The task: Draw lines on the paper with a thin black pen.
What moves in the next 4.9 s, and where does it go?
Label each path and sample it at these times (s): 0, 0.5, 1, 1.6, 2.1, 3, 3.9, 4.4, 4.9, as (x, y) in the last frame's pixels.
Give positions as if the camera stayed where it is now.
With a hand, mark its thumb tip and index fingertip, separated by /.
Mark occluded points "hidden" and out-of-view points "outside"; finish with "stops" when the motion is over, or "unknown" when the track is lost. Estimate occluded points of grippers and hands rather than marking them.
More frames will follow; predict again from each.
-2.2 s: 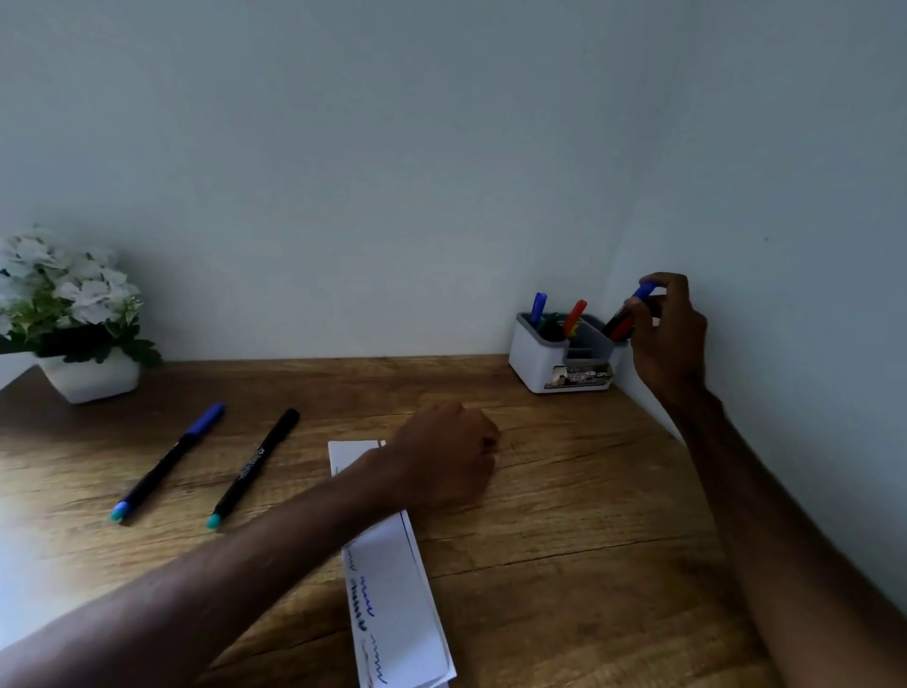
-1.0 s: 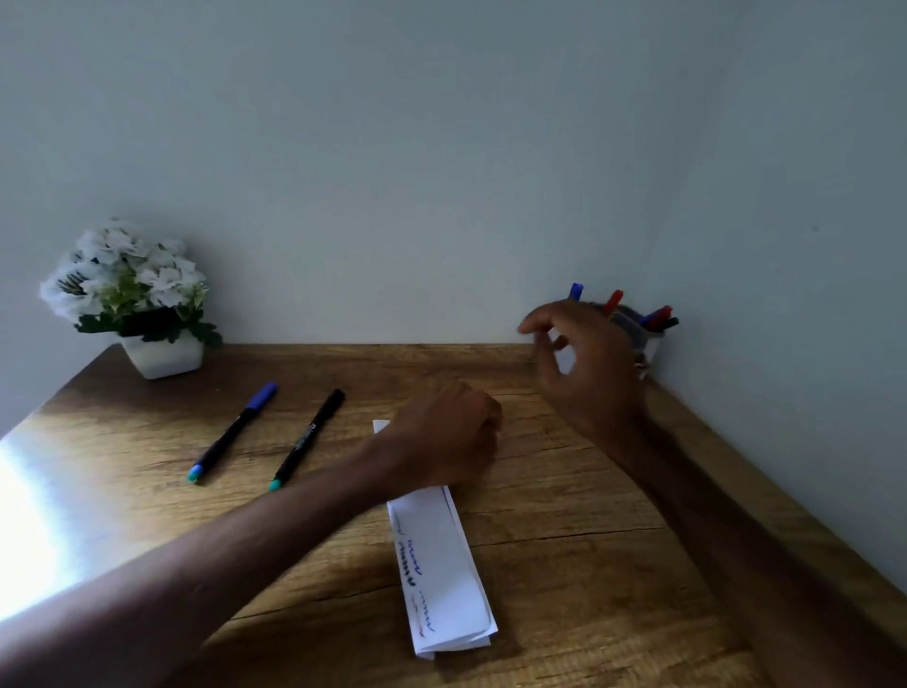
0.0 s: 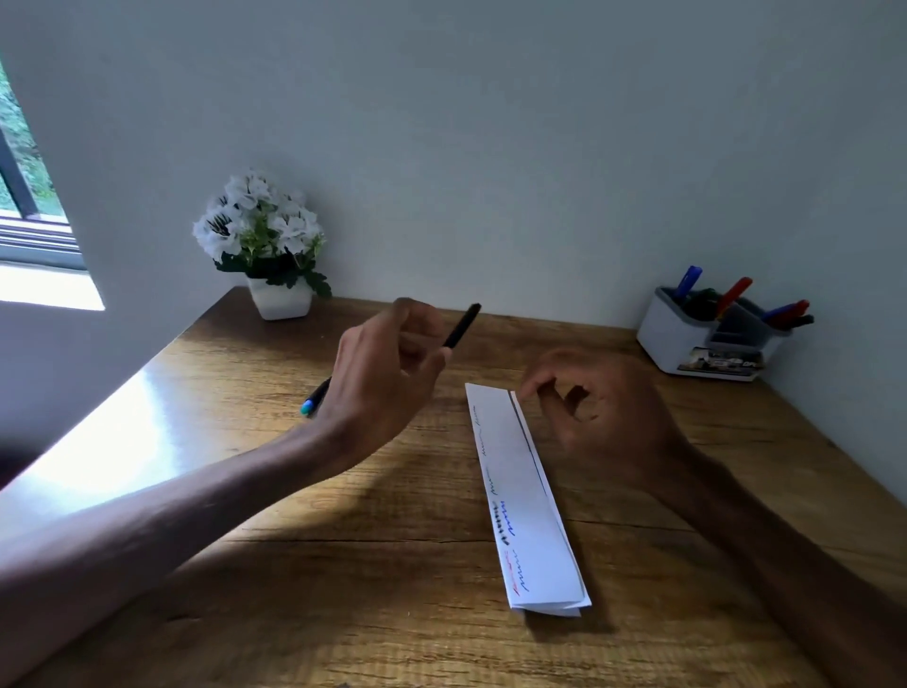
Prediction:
thin black pen with teal end: (444, 349) (543, 384) (556, 406) (567, 392) (593, 406) (574, 431) (572, 435) stops
left hand: (448, 353)/(439, 325) (518, 383)/(512, 375) (497, 410)/(519, 356) (470, 387)/(471, 376) (490, 421)/(463, 392) (489, 446)/(477, 393) (495, 465)/(471, 403) (493, 463)/(475, 401) (489, 445)/(478, 393)
right hand: (536, 388)/(521, 390) (553, 345)/(533, 352) (511, 409)/(501, 385) (564, 363)/(549, 381) (544, 390)/(537, 414) (509, 475)/(502, 468) (506, 485)/(505, 484) (504, 486)/(501, 485) (494, 488)/(500, 483)

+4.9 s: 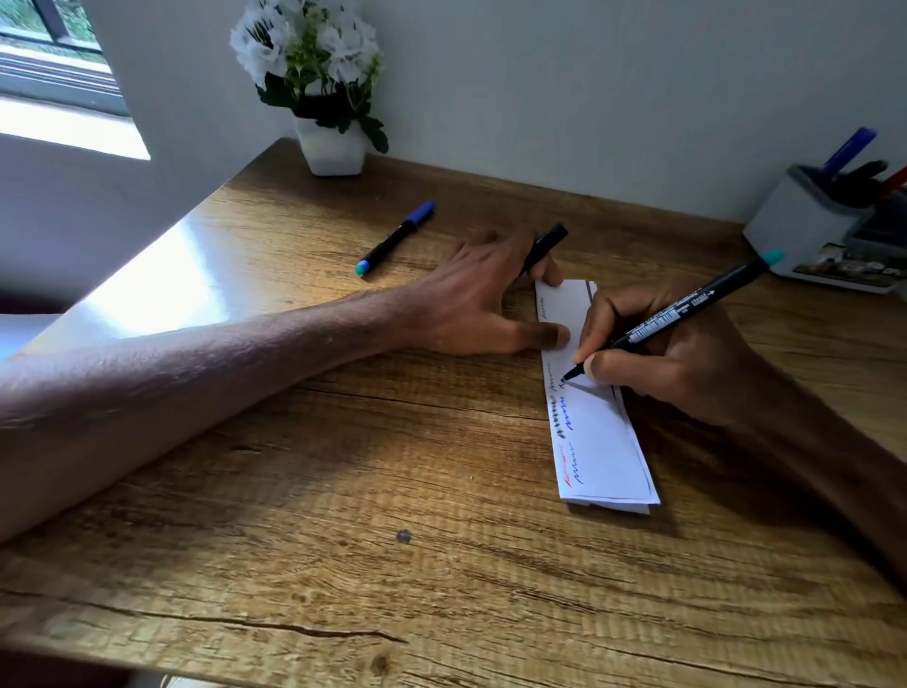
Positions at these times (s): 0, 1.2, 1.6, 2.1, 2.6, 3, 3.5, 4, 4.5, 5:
thin black pen with teal end: (672, 316) (668, 308) (666, 312) (732, 263) (762, 220) (760, 226) (734, 237) (671, 264) (653, 250) (693, 227)
left hand: (565, 328)/(556, 271) (561, 328)/(554, 271) (562, 329)/(552, 270) (563, 277)/(547, 271) (552, 249)/(568, 227) (558, 250)/(583, 238) (561, 262)/(587, 241) (571, 270)/(594, 248) (579, 265)/(585, 258) (652, 216)/(651, 191)
right hand: (574, 371)/(579, 366) (574, 349)/(576, 349) (575, 363)/(581, 364) (615, 294)/(616, 302) (692, 225)/(673, 211) (691, 234)/(672, 229) (671, 246)/(656, 237) (622, 271)/(620, 257) (628, 263)/(622, 240) (712, 245)/(705, 218)

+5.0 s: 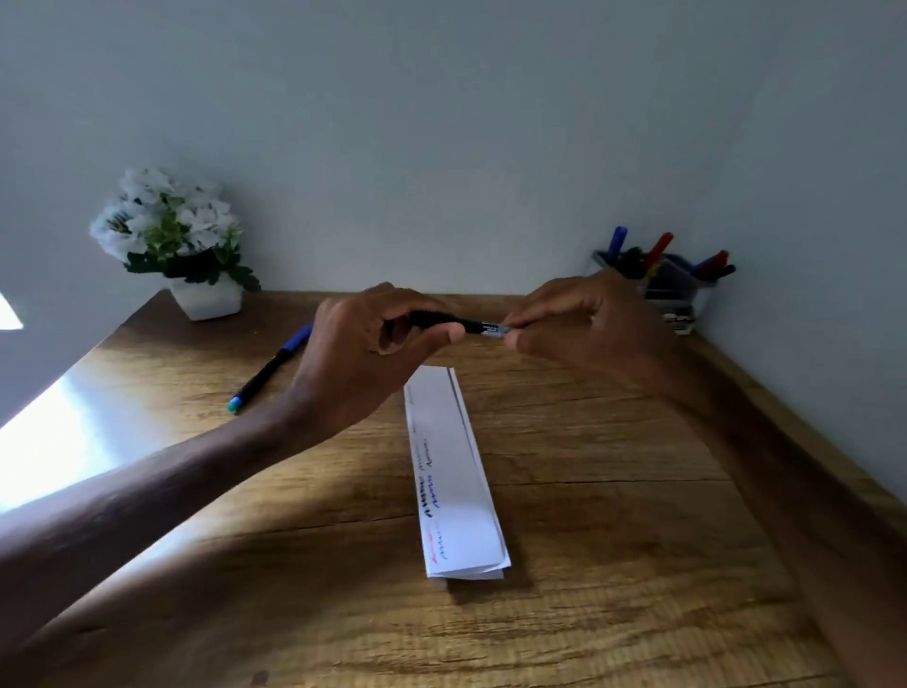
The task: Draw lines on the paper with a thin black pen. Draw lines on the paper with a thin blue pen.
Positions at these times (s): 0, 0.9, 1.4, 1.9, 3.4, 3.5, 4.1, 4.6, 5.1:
thin black pen with teal end: (489, 329) (664, 197) (632, 241) (640, 253) stops
thin blue-capped pen with black barrel: (271, 367) (271, 367) (271, 367) (271, 367) (394, 362) (429, 371) (472, 357) (504, 333) (460, 409)
folded white paper strip: (453, 471) (453, 471) (453, 471) (453, 471) (453, 471) (453, 471) (453, 471) (453, 471) (428, 469)
left hand: (455, 327)/(454, 307) (504, 371)/(480, 365) (507, 371)/(490, 358) (499, 359)/(491, 359) (385, 312)/(394, 294) (408, 324)/(415, 310) (437, 348)/(435, 344) (363, 310)/(379, 335) (360, 297)/(360, 355)
right hand: (512, 338)/(505, 317) (683, 180)/(693, 161) (652, 221)/(651, 205) (682, 205)/(651, 195) (446, 359)/(436, 371) (437, 350)/(433, 380) (443, 351)/(430, 349) (505, 322)/(469, 308) (410, 419)/(399, 407)

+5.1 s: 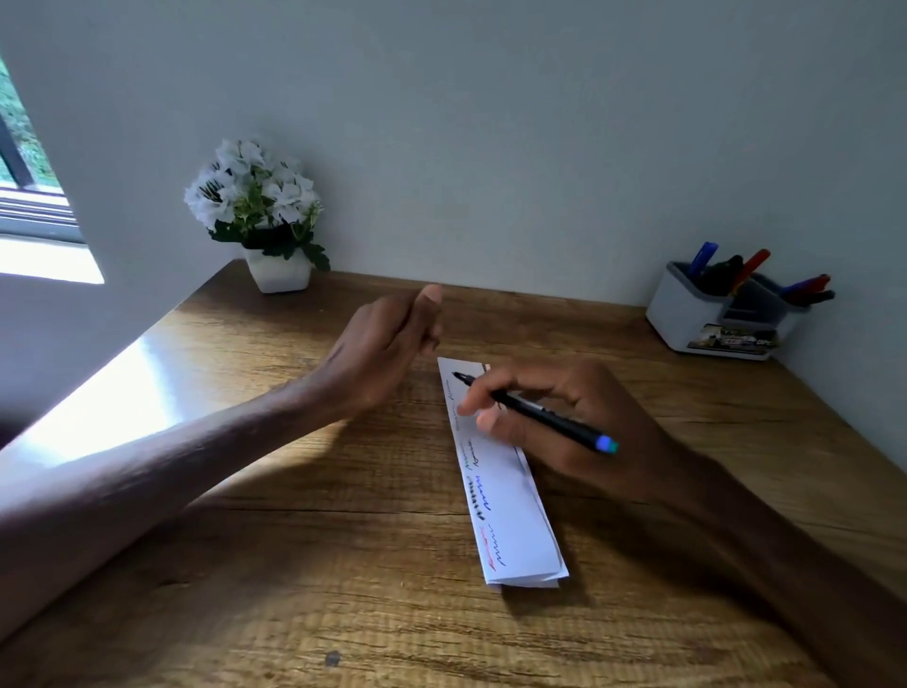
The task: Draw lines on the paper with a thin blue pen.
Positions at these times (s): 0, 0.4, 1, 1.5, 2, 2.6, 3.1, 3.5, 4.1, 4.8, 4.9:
thin blue-capped pen with black barrel: (539, 413) (561, 425) (596, 388) (570, 375) (569, 377) (565, 374) (566, 370) (566, 367) (603, 334) stops
folded white paper strip: (499, 470) (537, 477) (537, 479) stops
left hand: (439, 286)/(431, 345) (481, 346)/(478, 364) (515, 482)/(506, 382) (512, 477)/(506, 380) (512, 481)/(506, 381) (513, 478)/(505, 380) (513, 477)/(506, 381) (513, 478)/(505, 380) (517, 446)/(503, 360) (475, 360)/(495, 353) (478, 361)/(497, 351)
right hand: (484, 416)/(472, 402) (507, 446)/(495, 422) (541, 392)/(525, 387) (516, 417)/(515, 418) (513, 418)/(513, 417) (512, 410)/(512, 408) (514, 402)/(511, 400) (512, 397)/(510, 394) (545, 357)/(539, 361) (568, 339)/(555, 332) (568, 340)/(554, 334)

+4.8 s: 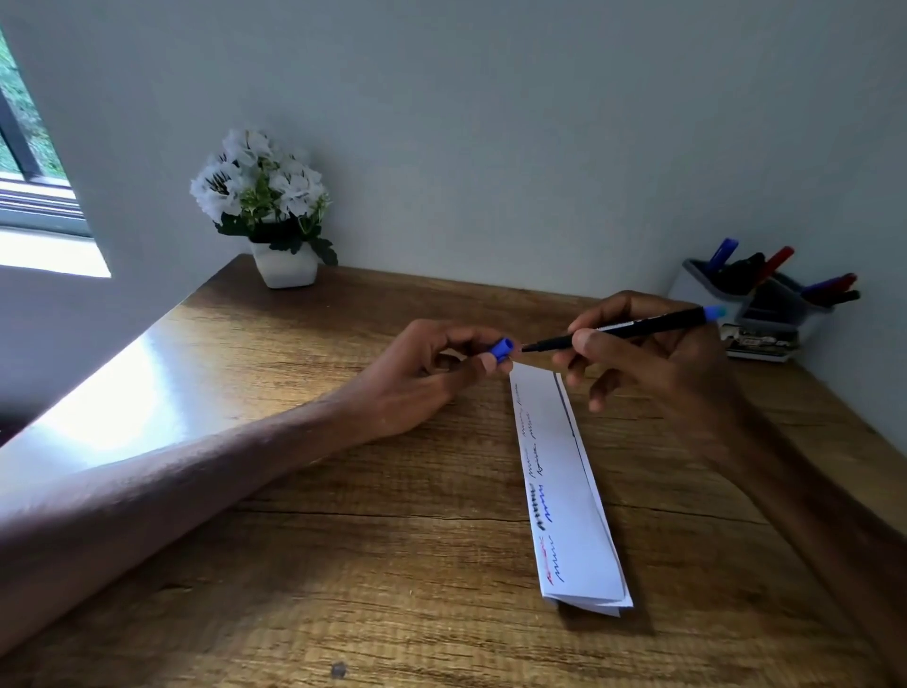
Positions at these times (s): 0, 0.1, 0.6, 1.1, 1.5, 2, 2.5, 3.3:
thin blue-capped pen with black barrel: (624, 331) (623, 330) (611, 337) (595, 353) (591, 350) (642, 310) outside (805, 282)
left hand: (487, 359)/(506, 352) (489, 361)/(509, 350) (496, 367)/(519, 346) (514, 370)/(527, 367) (517, 367)/(532, 363) (642, 305)/(629, 288) (620, 373)/(590, 382) (618, 372)/(613, 359)
right hand: (585, 339)/(571, 332) (586, 340)/(570, 333) (580, 346)/(567, 338) (554, 374)/(553, 353) (556, 369)/(552, 344) (628, 312)/(625, 305) outside (876, 265)/(869, 245)

